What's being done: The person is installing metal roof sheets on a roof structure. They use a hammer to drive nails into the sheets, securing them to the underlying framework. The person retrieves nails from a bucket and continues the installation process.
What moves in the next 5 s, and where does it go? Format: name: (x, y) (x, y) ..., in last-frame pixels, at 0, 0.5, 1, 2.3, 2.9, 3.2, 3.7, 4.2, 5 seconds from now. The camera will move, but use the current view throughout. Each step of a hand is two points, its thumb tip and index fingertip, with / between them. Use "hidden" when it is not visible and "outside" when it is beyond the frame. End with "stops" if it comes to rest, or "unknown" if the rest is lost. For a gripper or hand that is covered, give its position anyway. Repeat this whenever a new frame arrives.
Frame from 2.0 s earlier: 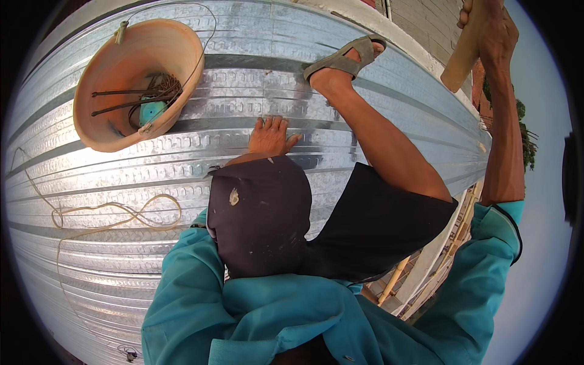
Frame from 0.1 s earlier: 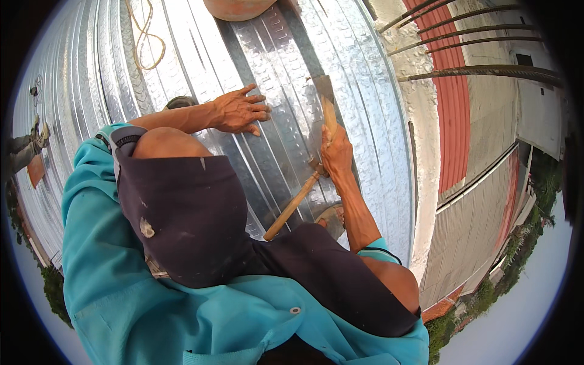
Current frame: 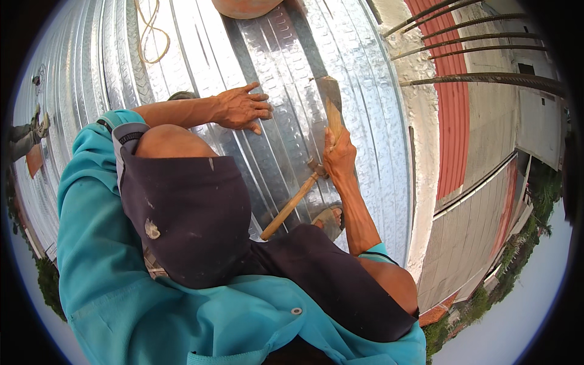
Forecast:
wooden-handled hatchet: (335, 119) (337, 114) (319, 100) (321, 106) (330, 108) (338, 96) (342, 105) (366, 91) (328, 91)
right hand: (326, 130)/(337, 128) (326, 123)/(337, 125) (313, 109)/(326, 115) (316, 119)/(329, 127) (319, 116)/(331, 122) (322, 109)/(334, 118) (328, 122)/(337, 121) (333, 112)/(352, 103) (316, 103)/(328, 111)

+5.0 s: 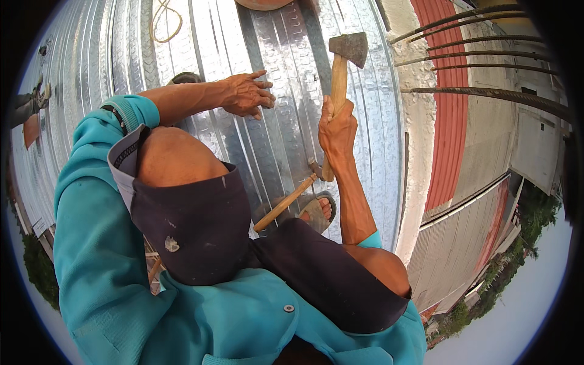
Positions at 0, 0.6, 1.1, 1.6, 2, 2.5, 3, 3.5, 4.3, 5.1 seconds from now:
wooden-handled hatchet: (339, 89) (326, 116) (360, 97) (362, 103) (365, 113) (367, 117) (369, 116) (371, 111) (324, 110) (305, 103)
metal nail: hidden hidden hidden hidden hidden hidden hidden (210, 42) (273, 82) (277, 85)
left hand: (259, 119)/(272, 105) (259, 117)/(272, 104) (173, 53)/(175, 42) outside outside outside outside (208, 44)/(210, 24) (281, 84)/(278, 80) (279, 86)/(278, 84)
right hand: (325, 99)/(336, 108) (319, 128)/(329, 135) (347, 111)/(352, 111) (350, 113)/(354, 113) (351, 122)/(356, 122) (352, 126)/(357, 125) (355, 122)/(359, 121) (355, 117)/(361, 119) (318, 129)/(328, 126) (299, 120)/(313, 112)

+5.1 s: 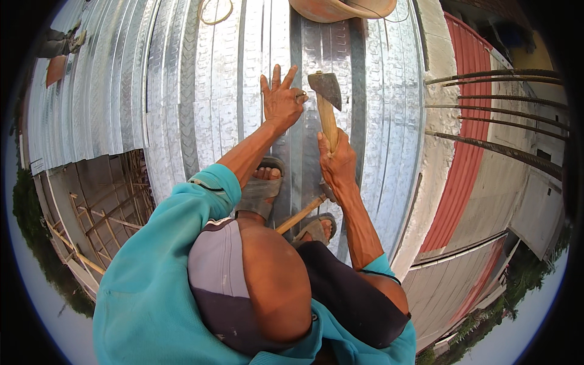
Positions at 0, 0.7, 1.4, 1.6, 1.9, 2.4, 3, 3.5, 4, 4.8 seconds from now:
wooden-handled hatchet: (328, 120) (336, 113) (323, 121) (336, 113) (321, 112) (330, 115) (336, 113) (359, 120) (390, 125) (387, 127)
metal nail: (302, 97) (301, 97) (303, 96) (304, 97) (297, 96) (302, 96) (303, 96) (304, 93) outside hidden
left hand: (304, 98)/(303, 96) (305, 98)/(302, 96) (305, 100)/(301, 97) (309, 97)/(306, 94) (302, 97)/(298, 94) (305, 99)/(303, 97) (304, 98)/(304, 97) (303, 92)/(302, 90) outside (333, 0)/(333, 1)
right hand: (319, 135)/(333, 131) (325, 127)/(339, 123) (316, 136)/(329, 135) (325, 123)/(337, 128) (314, 128)/(328, 133) (323, 131)/(338, 133) (323, 127)/(335, 131) (349, 131)/(360, 133) (376, 120)/(378, 125) (373, 123)/(377, 127)

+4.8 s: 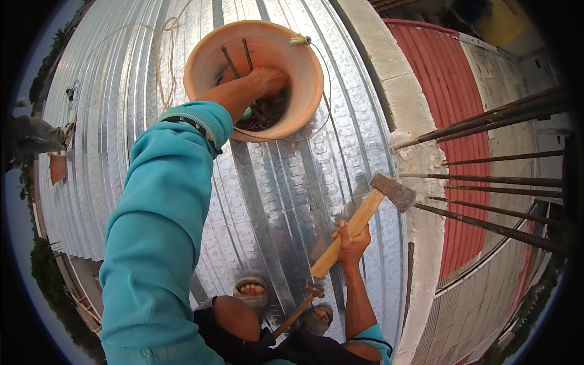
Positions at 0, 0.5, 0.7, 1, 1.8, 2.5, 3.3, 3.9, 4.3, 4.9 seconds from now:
wooden-handled hatchet: (359, 219) (357, 212) (358, 213) (331, 243) (312, 253) (288, 239) (289, 231) (287, 233) (325, 234) (360, 229)
metal nail: hidden (275, 70) (269, 141) (252, 210) (267, 210) (267, 213) hidden hidden hidden hidden
left hand: (273, 87)/(274, 87) (273, 62)/(282, 56) (264, 130)/(272, 120) (252, 210)/(249, 201) (268, 209)/(267, 204) (270, 213)/(259, 191) (271, 218)/(254, 195) (254, 225)/(243, 209) (266, 217)/(265, 209) (270, 65)/(278, 61)
right hand: (342, 221)/(349, 221) (340, 218)/(346, 218) (342, 213)/(348, 215) (316, 249)/(324, 248) (302, 267)/(312, 259) (288, 255)/(298, 235) (293, 248)/(301, 226) (289, 247)/(295, 226) (317, 245)/(330, 227) (347, 229)/(355, 226)

